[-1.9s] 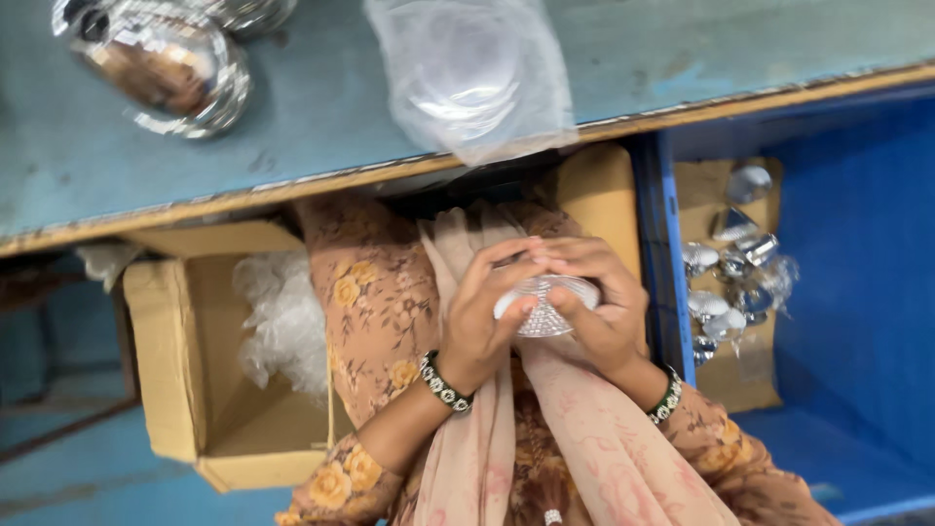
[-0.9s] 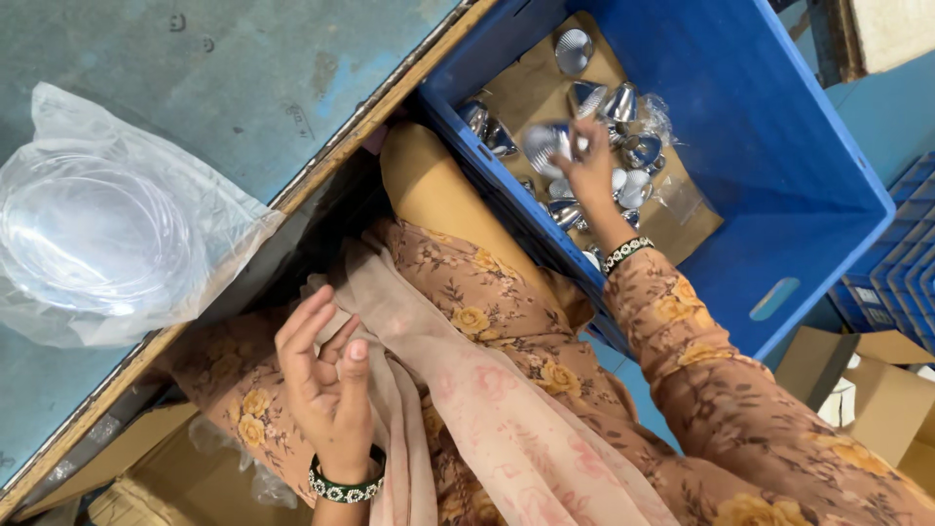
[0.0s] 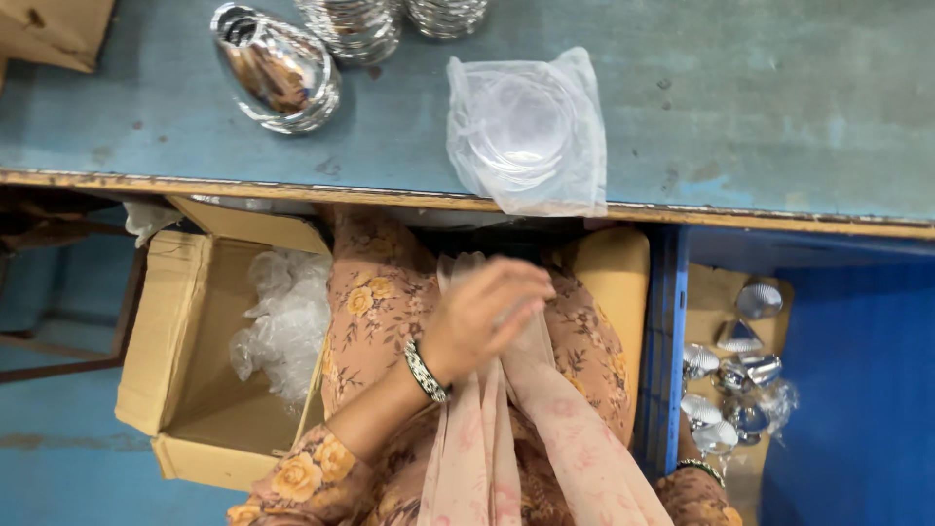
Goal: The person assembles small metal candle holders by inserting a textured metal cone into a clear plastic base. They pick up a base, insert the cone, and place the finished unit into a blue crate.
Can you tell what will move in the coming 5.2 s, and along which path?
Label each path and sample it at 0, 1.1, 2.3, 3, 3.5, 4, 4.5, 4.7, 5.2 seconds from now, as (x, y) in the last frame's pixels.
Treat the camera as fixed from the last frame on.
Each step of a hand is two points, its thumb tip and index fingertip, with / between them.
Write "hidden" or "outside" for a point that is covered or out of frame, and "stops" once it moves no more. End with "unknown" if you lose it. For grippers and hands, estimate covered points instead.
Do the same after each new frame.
textured metal cone: (273, 66) (541, 293) (619, 354) (611, 354) (623, 372) (619, 349) (607, 341) (602, 337) (599, 330)
clear plastic disc base: hidden hidden hidden (587, 250) (555, 276) (565, 314) (556, 318) (582, 331) (579, 330)
left hand: (535, 300)/(542, 282) (485, 260)/(535, 257) (564, 164)/(553, 68) (560, 238)/(604, 159) (515, 239)/(600, 213) (555, 311)/(580, 254) (577, 364)/(594, 261) (584, 382)/(609, 289) (585, 383)/(607, 291)
right hand: (658, 396)/(666, 386) (649, 366)/(699, 300) (615, 419)/(634, 301) (612, 416)/(623, 299) (651, 444)/(621, 305) (647, 396)/(636, 303) (642, 380)/(621, 297) (620, 368)/(622, 291) (617, 363)/(611, 294)

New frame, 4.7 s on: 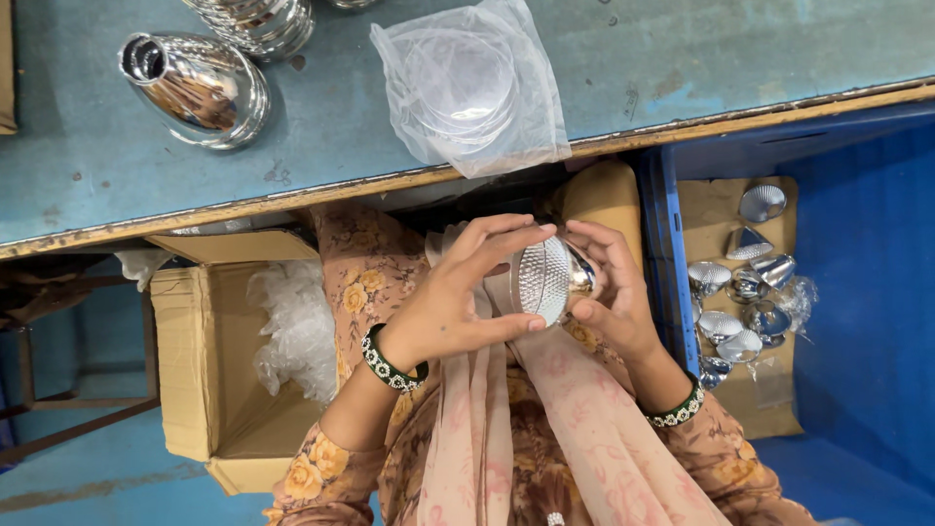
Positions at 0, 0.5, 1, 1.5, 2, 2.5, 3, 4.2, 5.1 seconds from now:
textured metal cone: (554, 279) (550, 273) (546, 277) (546, 274) (545, 275) (544, 277) (527, 272) (547, 287) (542, 304)
clear plastic disc base: (526, 281) (530, 278) (532, 282) (531, 279) (530, 281) (531, 283) (525, 271) (552, 301) (542, 310)
left hand: (538, 330)/(544, 230) (542, 330)/(544, 232) (545, 333)/(548, 233) (543, 331)/(546, 236) (544, 333)/(548, 239) (546, 332)/(547, 236) (531, 319)/(556, 251) (544, 316)/(537, 253) (531, 302)/(535, 260)
right hand: (578, 307)/(575, 224) (573, 302)/(565, 230) (574, 280)/(554, 241) (573, 283)/(558, 240) (568, 283)/(556, 240) (573, 281)/(556, 244) (527, 304)/(542, 237) (555, 303)/(557, 276) (545, 298)/(550, 269)

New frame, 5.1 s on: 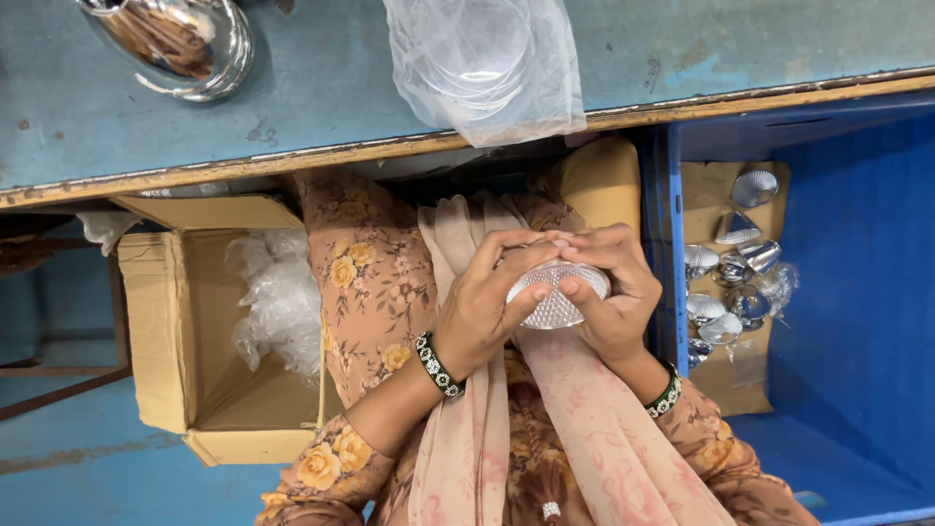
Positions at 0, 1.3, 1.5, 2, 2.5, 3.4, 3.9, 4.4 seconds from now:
textured metal cone: (557, 289) (540, 275) (544, 277) (723, 250) (665, 317) hidden hidden hidden
textured metal cone: (168, 37) (168, 37) (168, 37) hidden hidden (111, 29) (99, 20) (459, 217)
clear plastic disc base: (557, 295) (545, 298) (549, 294) (723, 250) hidden hidden hidden hidden
left hand: (547, 287)/(553, 243) (536, 303)/(534, 232) (539, 308)/(529, 235) (549, 278)/(554, 251) (559, 294)/(566, 268) (178, 38)/outside (176, 39)/outside (370, 201)/(423, 176)
right hand: (560, 283)/(567, 253) (556, 305)/(559, 274) (554, 292)/(551, 261) (744, 250)/(747, 240) (658, 322)/(675, 313) (661, 274)/(670, 263) (677, 230)/(678, 221) (570, 276)/(619, 207)

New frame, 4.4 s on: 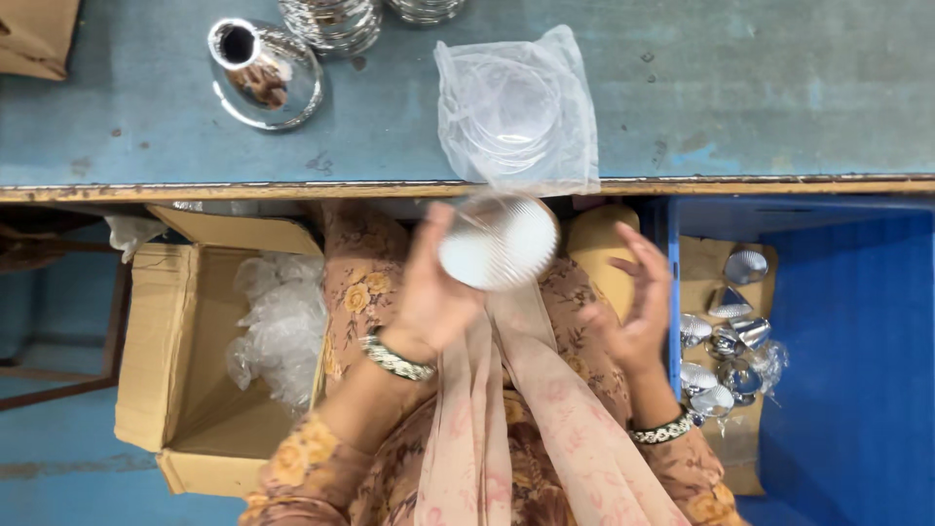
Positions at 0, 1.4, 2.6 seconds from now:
textured metal cone: (498, 241) (601, 285) (620, 289)
clear plastic disc base: hidden (538, 233) (538, 297)
left hand: (425, 216)/(470, 204) (505, 241)/(499, 113) (546, 333)/(545, 242)
right hand: (589, 307)/(637, 250) (586, 335)/(625, 247) (645, 335)/(628, 243)

